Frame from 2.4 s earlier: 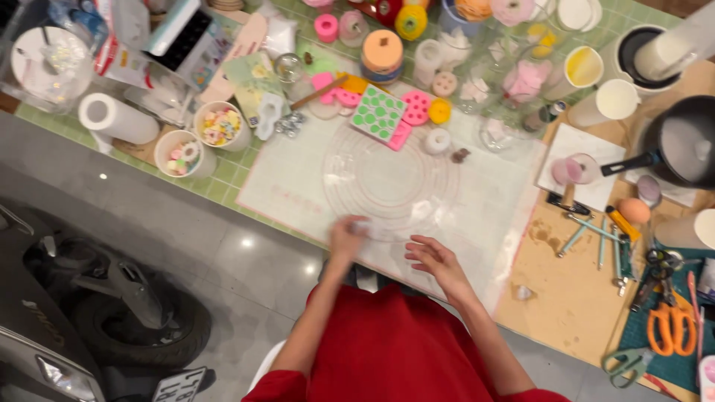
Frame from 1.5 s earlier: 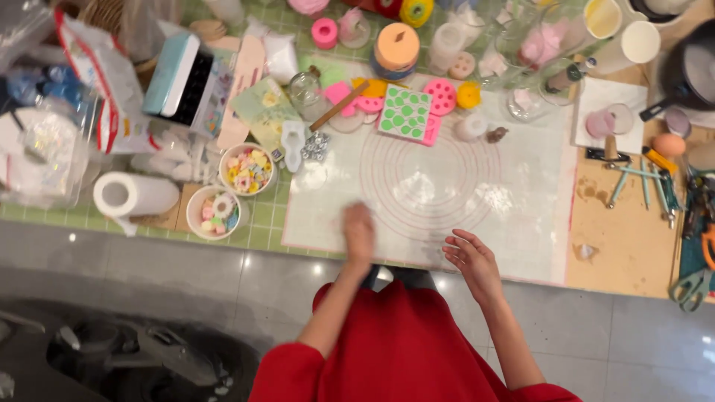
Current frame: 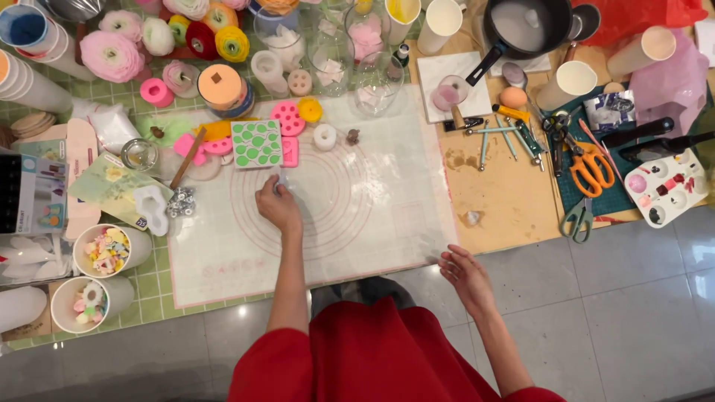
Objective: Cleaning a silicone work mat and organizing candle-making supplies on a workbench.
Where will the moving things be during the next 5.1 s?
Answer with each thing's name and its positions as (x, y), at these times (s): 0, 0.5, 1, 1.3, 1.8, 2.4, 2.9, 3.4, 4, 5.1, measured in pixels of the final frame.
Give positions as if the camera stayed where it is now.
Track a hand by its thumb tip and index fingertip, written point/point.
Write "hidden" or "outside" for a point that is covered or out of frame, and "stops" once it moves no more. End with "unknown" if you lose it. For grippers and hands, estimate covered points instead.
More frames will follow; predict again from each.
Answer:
crumpled white tissue: (279, 182) (355, 207) (430, 278) (343, 186) (356, 212) (409, 256) (380, 263) (314, 232) (374, 283) (365, 259)
left hand: (285, 188)/(283, 177) (351, 210)/(356, 205) (423, 285)/(434, 283) (340, 193)/(344, 180) (351, 218)/(358, 209) (400, 263)/(403, 255) (379, 265)/(379, 254) (313, 235)/(311, 236) (368, 283)/(377, 279) (363, 265)/(370, 260)
right hand: (459, 256)/(450, 247) (466, 258)/(457, 248) (473, 262)/(464, 253) (472, 264)/(463, 255) (463, 258)/(453, 249) (444, 255)/(434, 246) (390, 270)/(382, 255) (382, 290)/(387, 257) (416, 290)/(413, 278) (429, 287)/(424, 277)

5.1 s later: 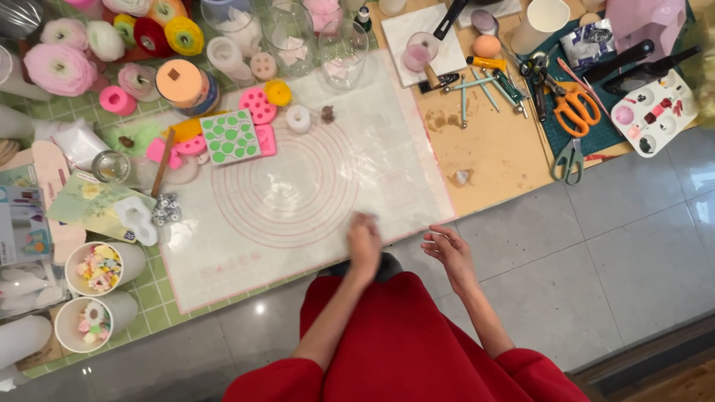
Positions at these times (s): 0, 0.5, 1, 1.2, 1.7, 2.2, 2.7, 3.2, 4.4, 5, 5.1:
crumpled white tissue: (371, 220) (372, 209) (410, 193) (448, 240) (437, 217) (434, 221) (384, 208) (392, 217) (417, 138) (454, 233) (437, 184)
left hand: (369, 227)/(376, 220) (372, 210)/(371, 205) (408, 199)/(411, 196) (442, 233)/(444, 233) (435, 221)/(436, 219) (432, 225)/(434, 222) (385, 212)/(386, 208) (392, 219)/(392, 213) (365, 245)/(366, 232) (348, 237)/(353, 231) (348, 235)/(353, 229)
right hand: (439, 236)/(432, 228) (469, 233)/(461, 226) (493, 231)/(485, 223) (497, 227)/(488, 220) (497, 228)/(488, 220) (500, 228)/(491, 219) (487, 225)/(479, 219) (474, 226)/(464, 218) (413, 139)/(417, 131) (456, 238)/(456, 236) (435, 192)/(436, 184)

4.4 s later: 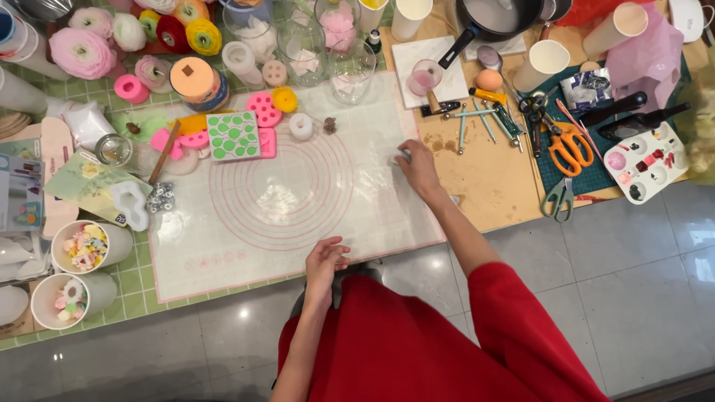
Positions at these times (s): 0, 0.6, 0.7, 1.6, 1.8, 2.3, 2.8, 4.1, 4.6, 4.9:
crumpled white tissue: (402, 154) (431, 252) (418, 200) (411, 190) (399, 203) (416, 215) (398, 227) (327, 200) (324, 241) (328, 201)
left hand: (339, 251)/(342, 239) (323, 241)/(329, 236) (323, 240)/(330, 235) (330, 237)/(335, 233) (331, 236)/(336, 231) (312, 235)/(317, 230) (285, 234)/(292, 229) (214, 248)/(221, 241) (169, 264)/(175, 255) (151, 262)/(157, 254)
right hand: (398, 155)/(403, 147) (431, 256)/(432, 255) (414, 208)/(416, 200) (411, 195)/(410, 189) (400, 205)/(397, 202) (414, 217)/(415, 213) (397, 227)/(398, 226) (326, 204)/(325, 195) (328, 249)/(326, 240) (327, 205)/(328, 197)

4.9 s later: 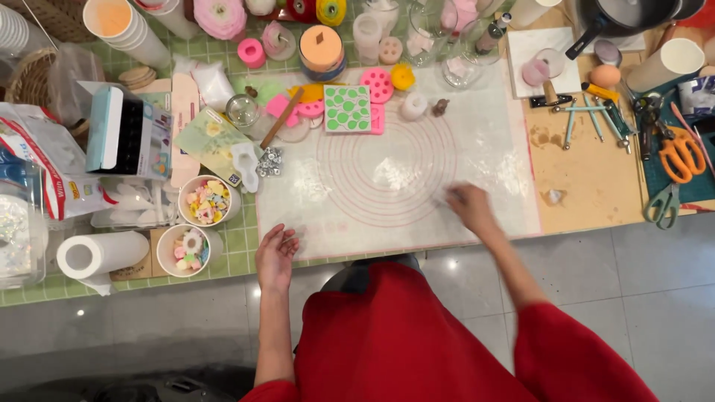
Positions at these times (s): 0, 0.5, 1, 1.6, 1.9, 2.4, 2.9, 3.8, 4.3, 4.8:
crumpled white tissue: (449, 195) (377, 200) (393, 172) (387, 218) (412, 189) (449, 160) (436, 135) (446, 125) (367, 160) (391, 191)
left hand: (280, 235)/(283, 227) (278, 240)/(280, 232) (293, 230)/(296, 222) (335, 213)/(338, 206) (417, 196)/(417, 188) (448, 160)/(448, 160) (435, 136)/(433, 135) (445, 124)/(445, 126) (365, 162)/(366, 162) (376, 197)/(374, 191)
right hand: (448, 199)/(449, 192) (385, 205)/(373, 198) (395, 178)/(391, 172) (396, 211)/(394, 208) (423, 191)/(421, 188) (561, 35)/(554, 33) outside outside (569, 13)/(561, 8) (407, 210)/(408, 180)

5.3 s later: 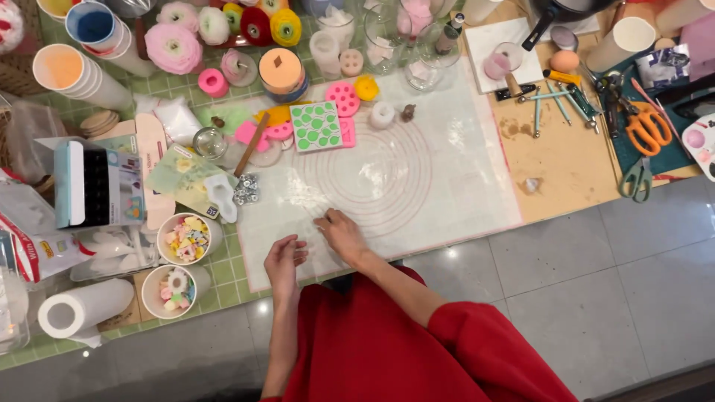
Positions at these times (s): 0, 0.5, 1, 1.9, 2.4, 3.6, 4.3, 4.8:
crumpled white tissue: (321, 222) (401, 201) (441, 172) (438, 207) (556, 244) (525, 228) (636, 181) outside
left hand: (292, 242)/(296, 237) (282, 262)/(286, 255) (283, 264)/(287, 258) (292, 246)/(297, 241) (315, 236)/(319, 233) (346, 214)/(352, 212) (470, 175)/(473, 173) (532, 180)/(532, 178)
right hand: (322, 230)/(316, 221) (404, 208)/(399, 198) (443, 175)/(441, 168) (435, 221)/(440, 206) (564, 250)/(559, 249) (521, 231)/(521, 227) (642, 190)/(641, 182) outside

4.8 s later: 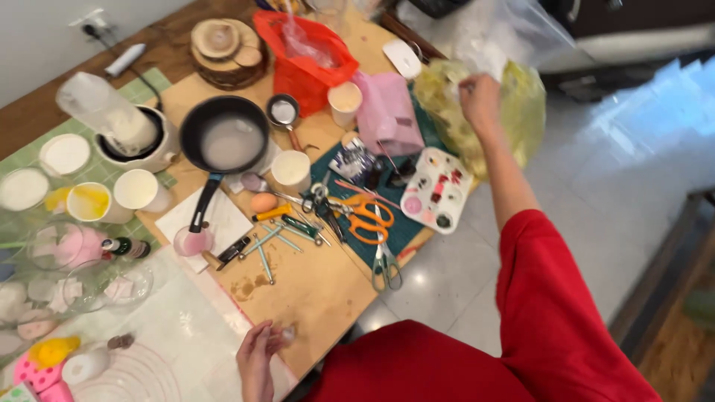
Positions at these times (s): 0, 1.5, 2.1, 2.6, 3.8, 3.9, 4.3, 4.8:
left hand: (265, 330)/(270, 322) outside outside outside outside outside outside outside
right hand: (464, 87)/(461, 84) outside outside outside outside outside outside outside

